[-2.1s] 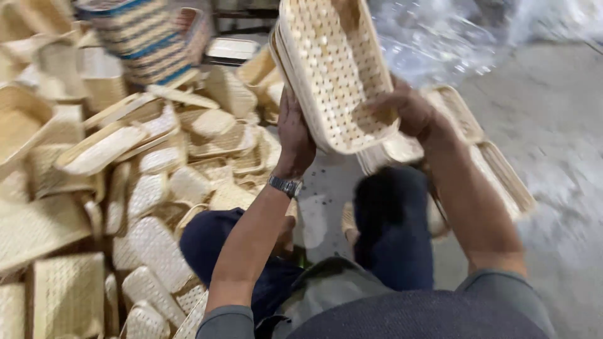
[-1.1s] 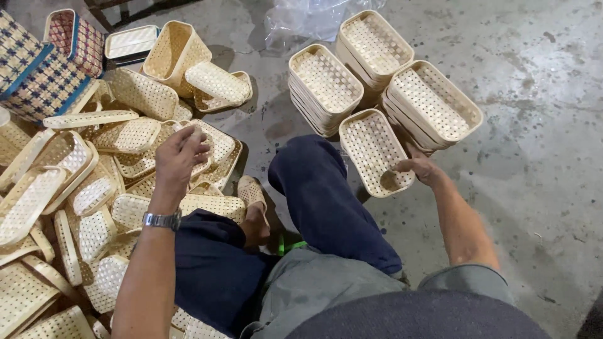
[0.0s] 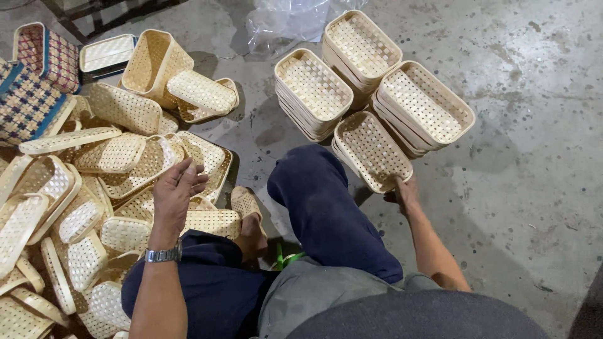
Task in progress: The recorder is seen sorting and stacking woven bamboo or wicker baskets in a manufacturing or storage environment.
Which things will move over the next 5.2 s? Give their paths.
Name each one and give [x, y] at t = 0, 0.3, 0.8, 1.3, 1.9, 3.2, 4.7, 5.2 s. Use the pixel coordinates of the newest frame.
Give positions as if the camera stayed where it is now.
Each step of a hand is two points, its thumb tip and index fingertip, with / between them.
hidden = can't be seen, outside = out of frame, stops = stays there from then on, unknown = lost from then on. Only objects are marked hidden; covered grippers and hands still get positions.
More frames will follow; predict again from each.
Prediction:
shallow woven bamboo basket: hidden hidden hidden hidden hidden hidden [224, 172] [246, 173]
shallow woven bamboo basket: [209, 223] [209, 223] [209, 223] [209, 223] [209, 223] [211, 231] [250, 195] [242, 166]
left hand: [190, 168]/[191, 159] [189, 168]/[191, 160] [195, 169]/[194, 161] [193, 171]/[193, 162] [198, 173]/[194, 164] [174, 228]/[162, 221] [190, 192]/[198, 196] [231, 184]/[230, 186]
right hand: [395, 176]/[397, 171] [402, 160]/[402, 160] [409, 150]/[430, 147] [394, 162]/[411, 147] [379, 174]/[379, 166] [268, 139]/[262, 121] [269, 201]/[267, 197] [259, 174]/[266, 169]

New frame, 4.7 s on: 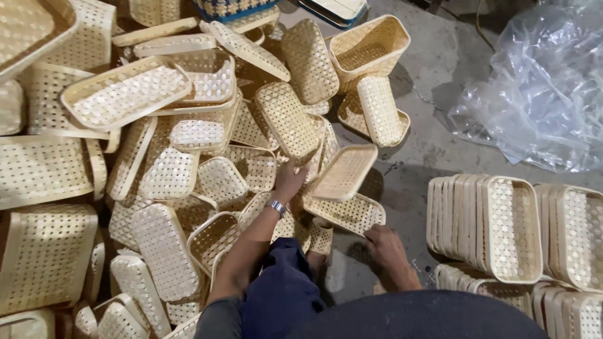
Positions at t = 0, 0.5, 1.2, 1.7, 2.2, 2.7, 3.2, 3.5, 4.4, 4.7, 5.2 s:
shallow woven bamboo basket: [345, 172] [354, 186] [355, 178] [363, 181] hidden hidden hidden hidden hidden hidden hidden
shallow woven bamboo basket: [347, 212] [379, 193] [364, 184] [357, 184] [320, 166] [315, 168] hidden hidden hidden hidden hidden
shallow woven bamboo basket: [380, 110] [380, 110] [380, 110] [380, 110] [380, 110] [387, 95] [320, 156] [322, 156] [321, 163] [326, 165] [335, 167]
left hand: [305, 162]/[301, 165] [334, 183]/[327, 181] [339, 195]/[329, 176] [345, 202]/[343, 184] [308, 156]/[311, 153] [290, 152]/[307, 158] [288, 148]/[306, 148] [283, 149]/[296, 146] [284, 152]/[302, 152] [288, 154]/[307, 155] [293, 157]/[306, 173]
right hand: [367, 239]/[367, 233] [401, 224]/[403, 221] [367, 201]/[369, 202] [366, 196]/[368, 196] [362, 147]/[380, 124] [403, 117]/[411, 104] [354, 171]/[354, 165] [347, 173]/[350, 167] [347, 174]/[352, 169] [350, 177]/[354, 179] [356, 177]/[359, 183]

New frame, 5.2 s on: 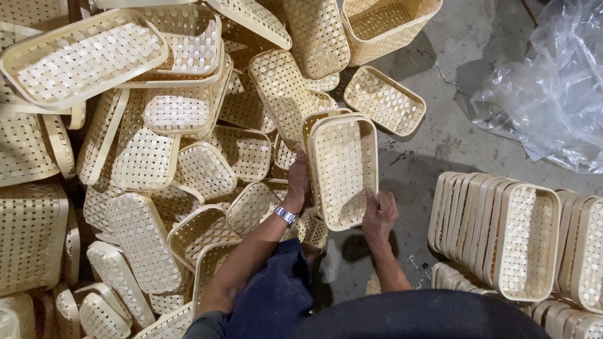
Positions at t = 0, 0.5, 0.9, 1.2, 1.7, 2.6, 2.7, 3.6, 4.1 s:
shallow woven bamboo basket: [345, 171] [327, 166] [321, 175] [320, 171] hidden hidden hidden hidden hidden
shallow woven bamboo basket: [384, 101] [384, 101] [387, 110] [396, 161] [332, 165] [354, 177] [368, 180] [425, 150] [417, 144]
left hand: [300, 156]/[311, 173] [296, 157]/[308, 153] [282, 163]/[307, 161] [282, 162]/[304, 161] [287, 156]/[310, 158] [315, 161]/[331, 166] [333, 167]/[338, 178] [331, 168]/[333, 171] [291, 122]/[258, 111]
right hand: [370, 191]/[372, 198] [387, 165]/[385, 163] [390, 164]/[391, 136] [376, 192]/[381, 187] [318, 208]/[323, 205] [361, 211]/[363, 200] [368, 213]/[370, 204] [414, 178]/[413, 173] [325, 172]/[329, 172]

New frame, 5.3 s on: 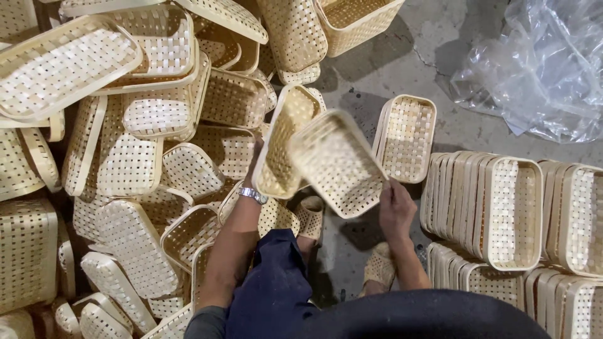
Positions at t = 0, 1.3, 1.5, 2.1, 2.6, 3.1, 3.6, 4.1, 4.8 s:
shallow woven bamboo basket: [337, 163] [321, 154] [357, 147] [338, 125] [360, 133] [350, 122] [314, 142] [322, 146] [329, 153]
shallow woven bamboo basket: [326, 133] [326, 133] [326, 133] [299, 117] [312, 126] [296, 156] [302, 176] hidden hidden
left hand: [256, 132]/[297, 135] [291, 147]/[322, 145] [317, 149]/[308, 137] [307, 135]/[296, 123] [325, 143]/[320, 128] [306, 153]/[281, 135] [291, 136]/[285, 130] [282, 129]/[292, 125] [293, 133]/[308, 128]
right hand: [388, 186]/[390, 177] [334, 187]/[329, 179] [365, 182]/[361, 179] [356, 149]/[354, 150] [363, 164]/[361, 158] [364, 152]/[365, 160] [332, 166]/[331, 164] [349, 167]/[346, 167] [349, 180]/[347, 170]

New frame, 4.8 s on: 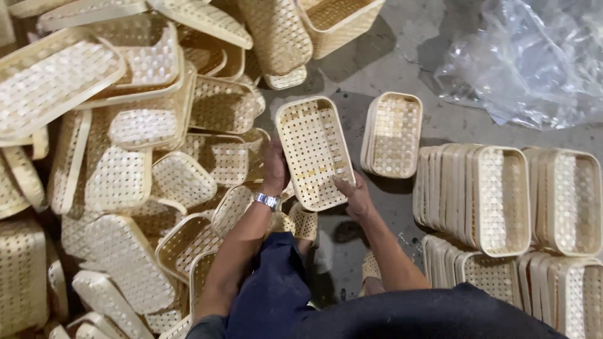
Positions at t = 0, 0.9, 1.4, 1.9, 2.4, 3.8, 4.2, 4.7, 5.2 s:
shallow woven bamboo basket: [315, 153] [407, 133] [407, 136] [401, 138] [392, 131] stops
shallow woven bamboo basket: hidden [298, 165] [298, 156] [304, 147] [324, 131] [303, 150] [297, 150] [353, 150] [352, 158]
shallow woven bamboo basket: [217, 159] [217, 159] [217, 159] [217, 159] [217, 159] [217, 159] [217, 159] [217, 159] [220, 146]
left hand: [278, 137]/[293, 131] [278, 163]/[275, 148] [272, 159]/[273, 141] [277, 145]/[277, 132] [295, 138]/[291, 119] [254, 136]/[283, 130] [248, 136]/[283, 127] [255, 132]/[250, 118] [229, 129]/[236, 123]
right hand: [336, 179]/[334, 169] [413, 159]/[414, 157] [411, 164]/[414, 161] [405, 165]/[421, 160] [324, 168]/[340, 156] [338, 167]/[344, 163] [333, 168]/[337, 160] [372, 177]/[370, 171] [372, 185]/[368, 180]

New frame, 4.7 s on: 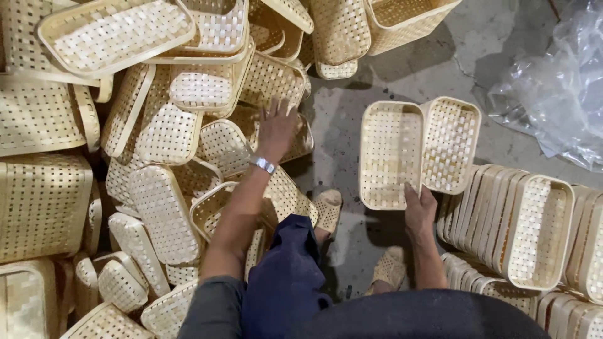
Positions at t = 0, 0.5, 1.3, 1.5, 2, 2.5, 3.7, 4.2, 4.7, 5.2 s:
shallow woven bamboo basket: [392, 155] [389, 162] [349, 148] [346, 151] [338, 147] [340, 155] [456, 137] [466, 132] [473, 134] [474, 133]
shallow woven bamboo basket: [259, 130] [267, 127] [319, 134] [321, 134] hidden hidden hidden hidden hidden hidden
left hand: [298, 119]/[295, 104] [273, 112]/[281, 106] [289, 99]/[300, 104] [290, 104]/[301, 104] [290, 106]/[308, 102] [314, 115]/[316, 104] [321, 140]/[320, 138] [321, 143]/[322, 143] [323, 145]/[321, 144] [319, 148]/[319, 144]
right hand: [407, 185]/[405, 179] [405, 193]/[400, 188] [379, 175]/[377, 170] [378, 174]/[376, 166] [370, 169]/[382, 156] [364, 176]/[366, 164] [470, 160]/[468, 160] [470, 160]/[493, 155] [438, 177]/[443, 172] [448, 181]/[449, 175]

